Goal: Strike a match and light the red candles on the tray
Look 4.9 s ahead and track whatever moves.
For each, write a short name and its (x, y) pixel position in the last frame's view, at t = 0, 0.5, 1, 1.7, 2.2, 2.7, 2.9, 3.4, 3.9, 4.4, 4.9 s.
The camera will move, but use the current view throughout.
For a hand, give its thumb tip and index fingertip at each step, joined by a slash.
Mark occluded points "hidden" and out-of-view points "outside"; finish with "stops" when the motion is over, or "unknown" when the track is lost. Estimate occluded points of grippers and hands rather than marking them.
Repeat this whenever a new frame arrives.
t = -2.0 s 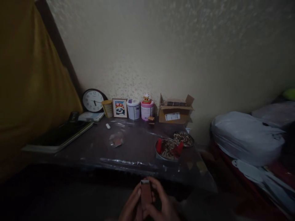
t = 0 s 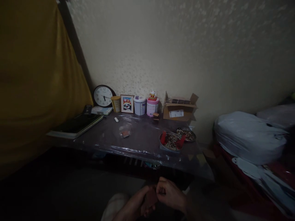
small brown matchbox: (151, 197) (151, 195) (152, 193) (154, 167) (151, 167) (149, 165) (148, 165) (153, 163) (156, 162) stops
wooden matchstick: hidden hidden (155, 182) (166, 161) (158, 166) (149, 174) (148, 173) (158, 165) (163, 159) (161, 159) (165, 158)
right hand: (161, 194)/(157, 196) (160, 192)/(156, 193) (161, 187)/(158, 189) (171, 163)/(168, 161) (160, 165)/(159, 166) (151, 175)/(150, 179) (152, 174)/(150, 178) (160, 165)/(160, 166) (167, 161)/(165, 159) (164, 163)/(163, 162) (168, 165)/(165, 163)

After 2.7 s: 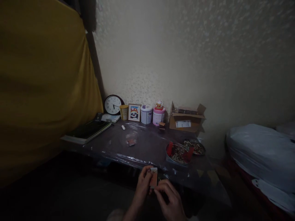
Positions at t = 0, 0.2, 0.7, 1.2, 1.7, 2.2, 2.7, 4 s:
small brown matchbox: (154, 178) (153, 179) (159, 176) (162, 175) (162, 175) (163, 173) (162, 173) (155, 169)
wooden matchstick: (154, 189) (153, 187) (164, 179) (169, 173) (167, 172) (172, 171) (170, 170) (180, 167)
left hand: (153, 170)/(153, 170) (152, 170)/(153, 172) (161, 178)/(161, 172) (159, 175)/(159, 172) (159, 175)/(158, 172) (158, 174)/(157, 173) (157, 174)/(157, 173) (152, 170)/(153, 170)
right hand: (156, 190)/(155, 194) (157, 189)/(155, 193) (166, 179)/(166, 181) (173, 175)/(172, 173) (171, 177)/(169, 176) (175, 180)/(172, 177) (176, 174)/(174, 176) (185, 170)/(182, 170)

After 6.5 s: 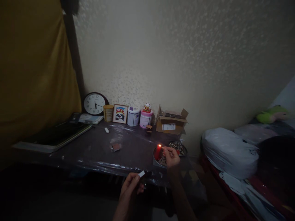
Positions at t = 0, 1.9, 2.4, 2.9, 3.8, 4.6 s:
small brown matchbox: (143, 175) (144, 175) (145, 175) (146, 177) (151, 189) (152, 189)
wooden matchstick: hidden (191, 156) (185, 153) hidden hidden hidden
left hand: (140, 175)/(140, 179) (141, 175)/(141, 179) (141, 175)/(141, 178) (143, 177)/(143, 180) (150, 193)/(150, 181) (149, 193)/(153, 181)

